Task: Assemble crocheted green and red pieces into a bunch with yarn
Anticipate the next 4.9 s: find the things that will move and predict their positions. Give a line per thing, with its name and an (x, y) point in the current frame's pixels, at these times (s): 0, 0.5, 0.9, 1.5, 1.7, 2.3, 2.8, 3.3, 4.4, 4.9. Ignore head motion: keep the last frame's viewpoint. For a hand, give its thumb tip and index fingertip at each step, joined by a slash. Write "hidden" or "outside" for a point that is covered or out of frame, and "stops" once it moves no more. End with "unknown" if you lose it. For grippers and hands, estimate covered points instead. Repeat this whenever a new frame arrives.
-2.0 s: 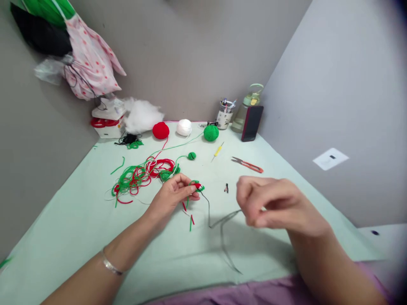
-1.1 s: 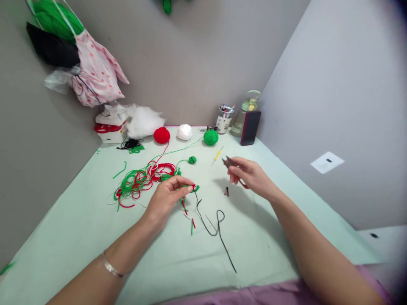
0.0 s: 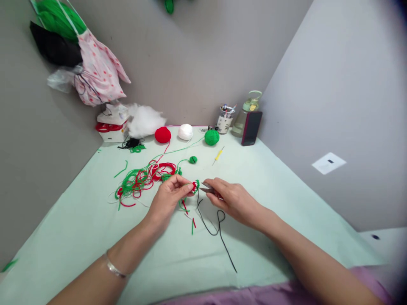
orange thread snips: (212, 191) (210, 193) (208, 192) (232, 172) (231, 175) (251, 179) stops
crocheted watermelon slice: (195, 186) (197, 188) (198, 189) (197, 189) (196, 189) (96, 143) (184, 187) hidden (189, 204) (189, 204)
needle with black yarn: (218, 227) (218, 227) (218, 227) (218, 227) (218, 227) (210, 223) (212, 221) (221, 187) (245, 204) (233, 206)
left hand: (195, 184)/(190, 187) (198, 186)/(192, 189) (199, 187)/(194, 190) (198, 186)/(192, 186) (199, 187)/(194, 184) (101, 146)/(89, 144) (184, 177)/(181, 171) (209, 201)/(213, 208) (231, 264)/(242, 272) (199, 250)/(206, 240)
right hand: (210, 194)/(204, 186) (208, 197)/(204, 192) (207, 197)/(205, 195) (230, 175)/(226, 170) (230, 176)/(228, 178) (220, 218)/(218, 226) (221, 217)/(219, 222) (238, 163)/(238, 164) (259, 150)/(260, 149) (252, 150)/(253, 152)

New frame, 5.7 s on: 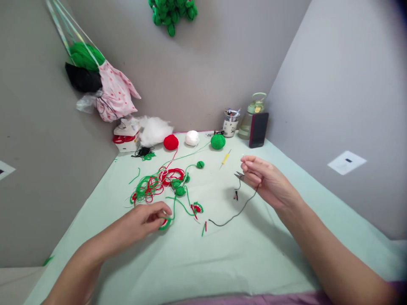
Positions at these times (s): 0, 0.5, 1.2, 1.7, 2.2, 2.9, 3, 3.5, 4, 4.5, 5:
crocheted watermelon slice: (164, 223) (193, 209) (209, 196) (200, 189) (202, 189) (206, 194) (207, 194) (208, 195) stops
needle with black yarn: (244, 206) (227, 221) (233, 218) (228, 214) (228, 215) stops
left hand: (165, 223)/(167, 224) (195, 205)/(198, 204) (210, 194)/(209, 192) (203, 186)/(202, 183) (204, 189)/(202, 187) (209, 194)/(207, 193) (209, 194)/(208, 194) (209, 193)/(211, 193) (211, 193)/(211, 195) stops
right hand: (245, 163)/(242, 161) (214, 198)/(211, 199) (215, 192)/(213, 197) (224, 183)/(220, 180) (220, 190)/(217, 192) (219, 196)/(216, 202) (218, 196)/(215, 201) stops

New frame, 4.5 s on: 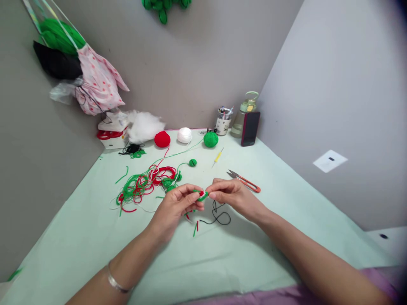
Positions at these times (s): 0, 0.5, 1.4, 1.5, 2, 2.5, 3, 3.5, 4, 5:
crocheted watermelon slice: (202, 195) (202, 196) (204, 202) (210, 209) (209, 209) (208, 210) (207, 204) (196, 191) (196, 194) (204, 201)
needle with black yarn: (219, 216) (219, 217) (218, 220) (220, 216) (236, 181) (239, 180) (237, 180) (206, 194) (206, 196) (208, 213)
left hand: (204, 193)/(203, 194) (205, 193)/(204, 194) (213, 206)/(208, 208) (216, 211)/(210, 212) (212, 210)/(209, 212) (211, 211)/(209, 214) (209, 204)/(206, 206) (200, 192)/(194, 191) (201, 195)/(194, 195) (204, 202)/(205, 200)
right hand: (209, 195)/(205, 199) (208, 196)/(207, 199) (208, 198)/(207, 203) (213, 191)/(214, 197) (271, 143)/(273, 150) (285, 142)/(285, 148) (276, 144)/(278, 147) (212, 196)/(210, 202) (214, 200)/(213, 206) (213, 193)/(209, 196)

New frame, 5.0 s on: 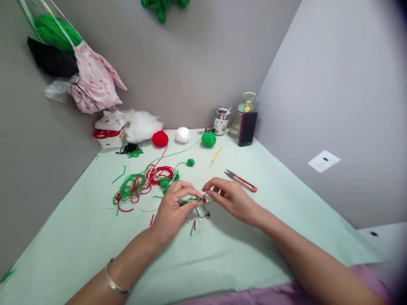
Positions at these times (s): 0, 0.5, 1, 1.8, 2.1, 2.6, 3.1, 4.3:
crocheted watermelon slice: (202, 200) (203, 201) (196, 192) (198, 195) (202, 199) (199, 194) stops
needle with black yarn: (205, 212) (203, 216) (203, 208) (202, 202) (202, 213) (201, 209) (227, 183) (214, 206)
left hand: (201, 201)/(203, 200) (202, 201)/(202, 201) (193, 192)/(193, 192) (196, 197)/(198, 197) (200, 200)/(202, 200) (201, 196)/(200, 196) (202, 197)/(200, 197) (200, 196)/(202, 192)
right hand: (210, 192)/(206, 195) (204, 198)/(203, 202) (205, 211)/(213, 217) (199, 201)/(209, 204) (205, 187)/(206, 198) (208, 177)/(210, 185) (249, 150)/(250, 155) (205, 193)/(208, 201)

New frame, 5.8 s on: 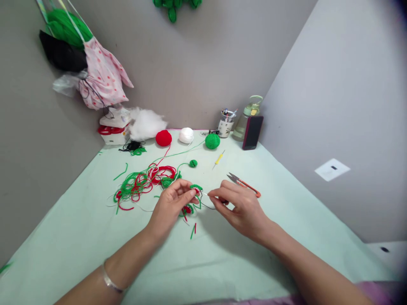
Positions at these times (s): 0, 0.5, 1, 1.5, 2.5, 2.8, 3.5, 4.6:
needle with black yarn: (209, 206) (210, 209) (210, 209) (210, 207) (214, 209) (215, 209) (215, 211) (276, 186)
left hand: (198, 189)/(193, 189) (197, 189)/(192, 191) (198, 189)/(193, 191) (198, 190)/(194, 192) (202, 193)/(200, 195) (200, 193)/(200, 196) (205, 196)/(203, 198) (197, 191)/(190, 193)
right hand: (215, 196)/(210, 200) (216, 195)/(211, 200) (217, 195)/(212, 200) (215, 198)/(211, 202) (214, 194)/(209, 198) (214, 194)/(207, 197) (212, 193)/(209, 196) (353, 149)/(349, 165)

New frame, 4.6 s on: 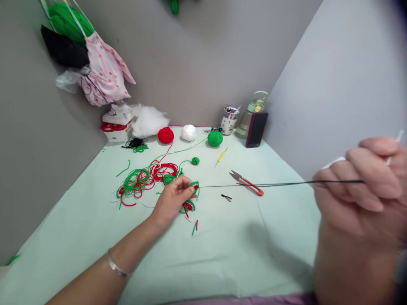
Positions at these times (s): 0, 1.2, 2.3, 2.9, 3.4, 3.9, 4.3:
crocheted watermelon slice: (195, 187) (191, 181) (201, 191) (208, 191) (205, 192) (201, 191) (200, 191)
needle with black yarn: (280, 184) (203, 205) (213, 205) (210, 208) (211, 208) (209, 212) (208, 213)
left hand: (198, 188)/(191, 190) (191, 182)/(187, 181) (201, 192)/(197, 193) (193, 189)/(191, 193) (204, 193)/(200, 191) (200, 190)/(195, 190) (199, 191)/(195, 191)
right hand: (364, 145)/(358, 162) (216, 204)/(211, 210) (216, 188)/(210, 187) (210, 189)/(211, 196) (209, 193)/(207, 195) (216, 200)/(205, 179) (216, 203)/(203, 182)

